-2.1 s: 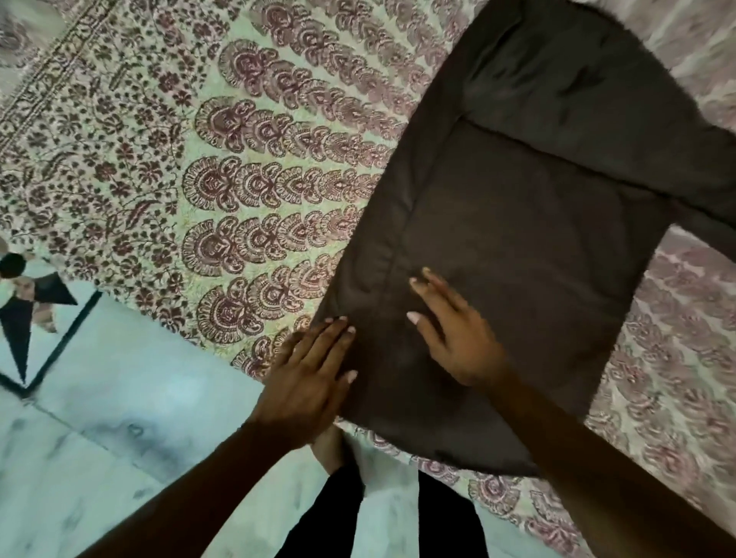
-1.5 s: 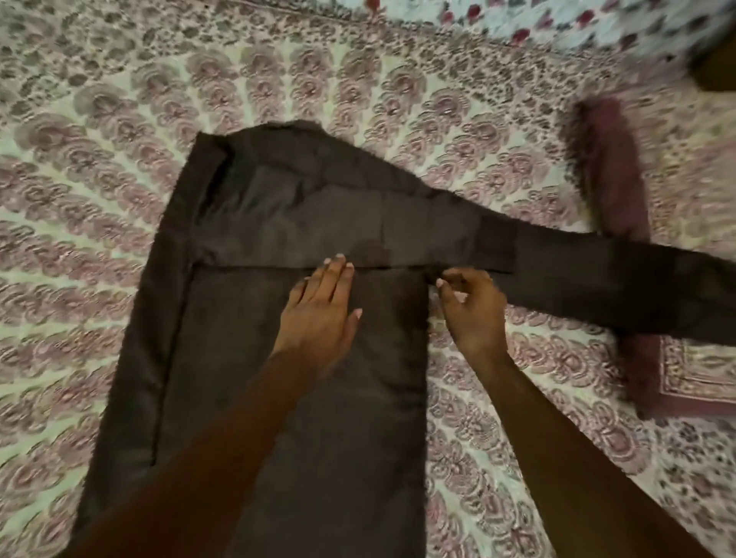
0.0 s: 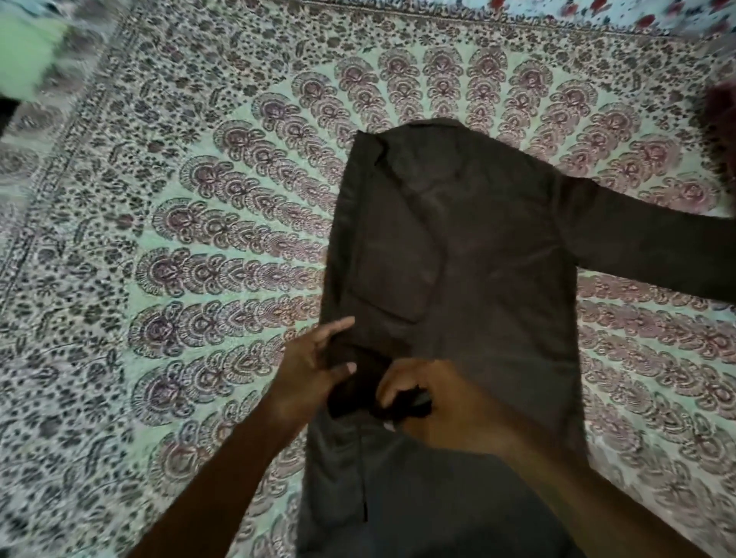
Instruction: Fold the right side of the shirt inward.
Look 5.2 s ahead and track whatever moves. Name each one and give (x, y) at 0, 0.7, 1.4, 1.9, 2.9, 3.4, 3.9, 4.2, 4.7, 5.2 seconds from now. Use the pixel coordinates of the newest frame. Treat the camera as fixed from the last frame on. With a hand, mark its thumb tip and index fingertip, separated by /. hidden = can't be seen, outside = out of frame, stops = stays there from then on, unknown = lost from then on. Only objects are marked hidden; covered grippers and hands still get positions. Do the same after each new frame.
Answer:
dark brown long-sleeved shirt: (454, 322) (454, 321) (454, 315) (452, 317) (453, 298) (453, 298) (453, 282) (451, 282) (444, 298) (444, 298)
left hand: (345, 376)/(351, 326) (337, 438)/(344, 380) (341, 458)/(350, 397) (362, 480)/(343, 390) (362, 307)/(349, 266) (363, 299)/(356, 257) stops
right hand: (391, 417)/(385, 409) (371, 508)/(369, 495) (400, 451)/(412, 434) (373, 429)/(366, 396) (370, 281)/(359, 255) (382, 201)/(361, 186) (360, 168)/(370, 160) (360, 158)/(368, 137) (364, 240)/(349, 201) (353, 224)/(351, 187)

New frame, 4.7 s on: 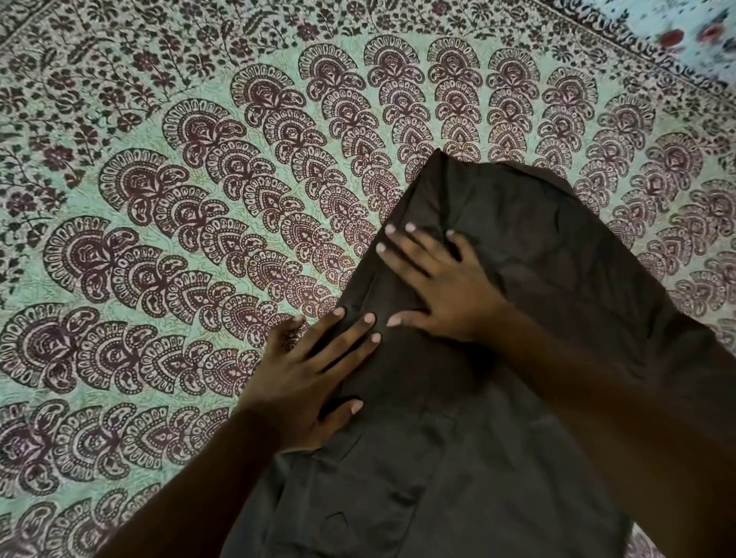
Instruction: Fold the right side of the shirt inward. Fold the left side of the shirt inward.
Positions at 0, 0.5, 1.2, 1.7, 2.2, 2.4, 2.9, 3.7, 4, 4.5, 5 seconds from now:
dark brown long-sleeved shirt: (485, 400) (485, 400) (485, 400) (485, 400) (485, 400) (485, 400) (485, 400) (635, 504) (520, 473) (462, 442) (461, 413)
left hand: (357, 400)/(370, 331) (357, 399)/(369, 329) (350, 407)/(353, 360) outside/(282, 555) outside outside outside/(724, 556) outside outside (649, 380)/(637, 338) (362, 241)/(363, 230)
right hand: (389, 310)/(388, 244) (384, 289)/(399, 231) (401, 368)/(405, 322) (362, 465)/(378, 396) outside/(387, 486) outside/(451, 501) outside outside outside (660, 457)/outside (581, 401)/(590, 389)

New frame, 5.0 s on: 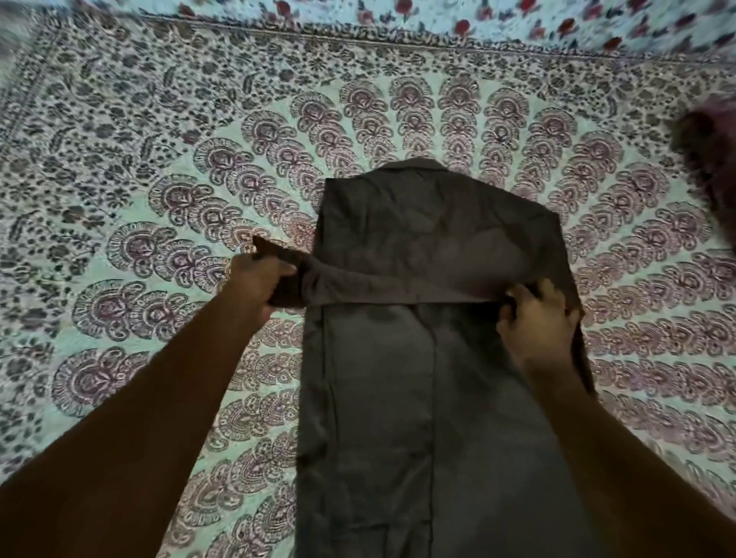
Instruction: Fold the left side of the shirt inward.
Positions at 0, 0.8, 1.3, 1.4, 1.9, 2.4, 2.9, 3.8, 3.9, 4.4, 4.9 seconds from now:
dark brown long-sleeved shirt: (443, 368) (438, 363) (427, 364) (427, 361) (423, 367) (446, 395) (450, 416) (449, 417) (443, 414) (447, 421) (455, 439)
left hand: (296, 273)/(295, 264) (313, 275)/(314, 214) (340, 259)/(323, 231) (397, 278)/(394, 249) (467, 320)/(458, 272) (588, 501)/(608, 466) outside/(575, 546) outside outside outside outside
right hand: (510, 313)/(514, 301) (474, 295)/(478, 288) (493, 322)/(498, 286) (508, 327)/(511, 288) (544, 381)/(560, 353) outside/(599, 549) outside outside outside/(546, 526) outside/(550, 513) outside/(546, 545)

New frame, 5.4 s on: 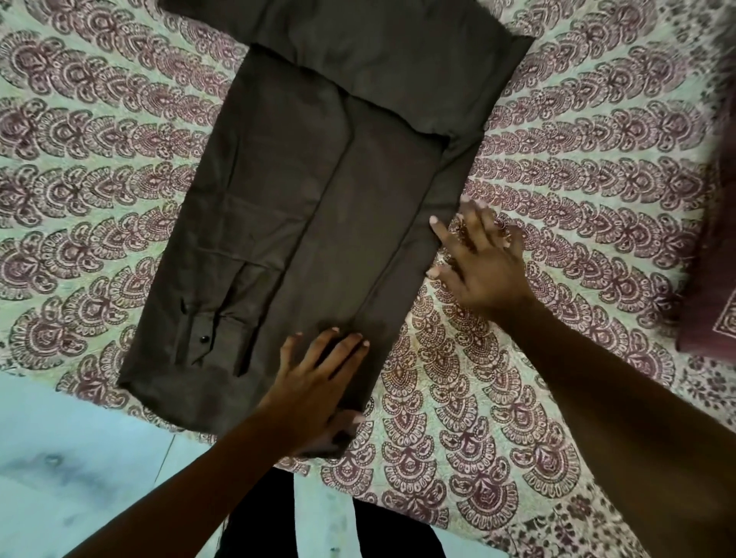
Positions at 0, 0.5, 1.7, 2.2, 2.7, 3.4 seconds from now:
left hand: (361, 417)/(359, 343) (393, 330)/(384, 312) (418, 261)/(422, 216) stops
right hand: (435, 262)/(439, 217) (428, 229)/(421, 185) (500, 63)/(504, 50) (504, 41)/(517, 24) (455, 128)/(464, 85) (465, 100)/(475, 60)

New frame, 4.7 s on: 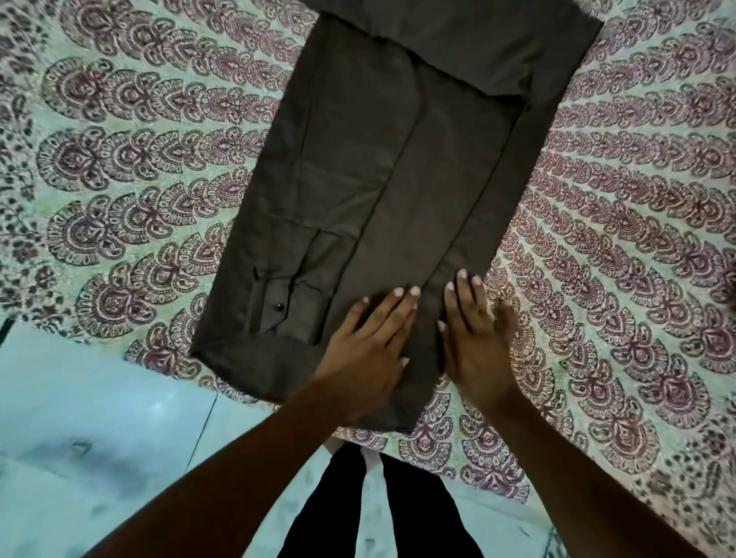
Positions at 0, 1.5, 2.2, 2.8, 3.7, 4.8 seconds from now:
dark brown long-sleeved shirt: (389, 167) (389, 167) (389, 167) (426, 160) (404, 156) (390, 190)
left hand: (404, 356)/(407, 301) (449, 295)/(486, 197) (384, 83)/(384, 56) outside (402, 188)/(416, 159) (327, 305)/(320, 304)
right hand: (445, 321)/(453, 287) (547, 90)/(558, 62) (450, 70)/(460, 46) (397, 30)/(418, 28) (482, 135)/(485, 130) (412, 268)/(420, 266)

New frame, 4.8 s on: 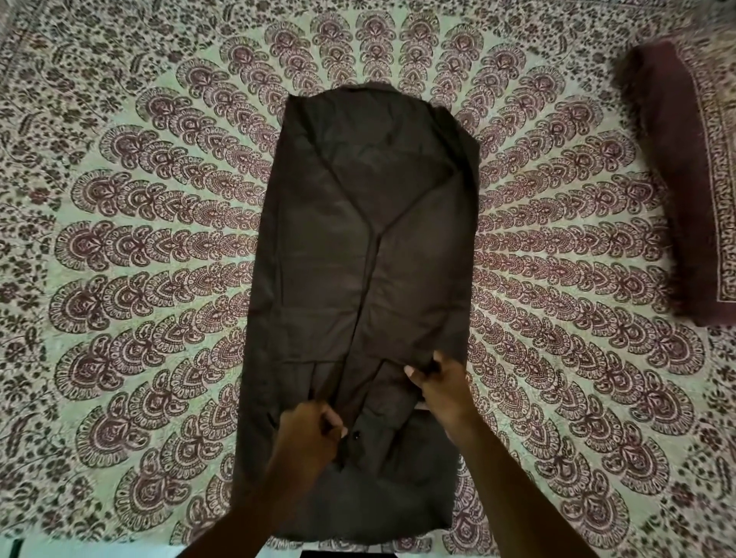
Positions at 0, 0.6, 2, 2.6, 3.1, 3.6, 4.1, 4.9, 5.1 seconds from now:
dark brown long-sleeved shirt: (363, 293) (363, 283) (368, 248) (365, 244) (364, 246) (364, 254) (363, 265) (362, 272) (363, 271)
left hand: (342, 430)/(337, 437) (361, 353)/(345, 354) (383, 226)/(382, 228) (382, 233)/(376, 235) (384, 227)/(383, 221) (388, 228)/(373, 218) (397, 306)/(367, 312) (371, 381)/(385, 387) (389, 416)/(385, 425)
right hand: (404, 368)/(410, 363) (439, 295)/(456, 291) (462, 128)/(462, 138) (446, 140)/(464, 127) (452, 143)/(471, 131) (441, 185)/(462, 167) (426, 309)/(451, 292) (425, 379)/(426, 373) (443, 380)/(442, 364)

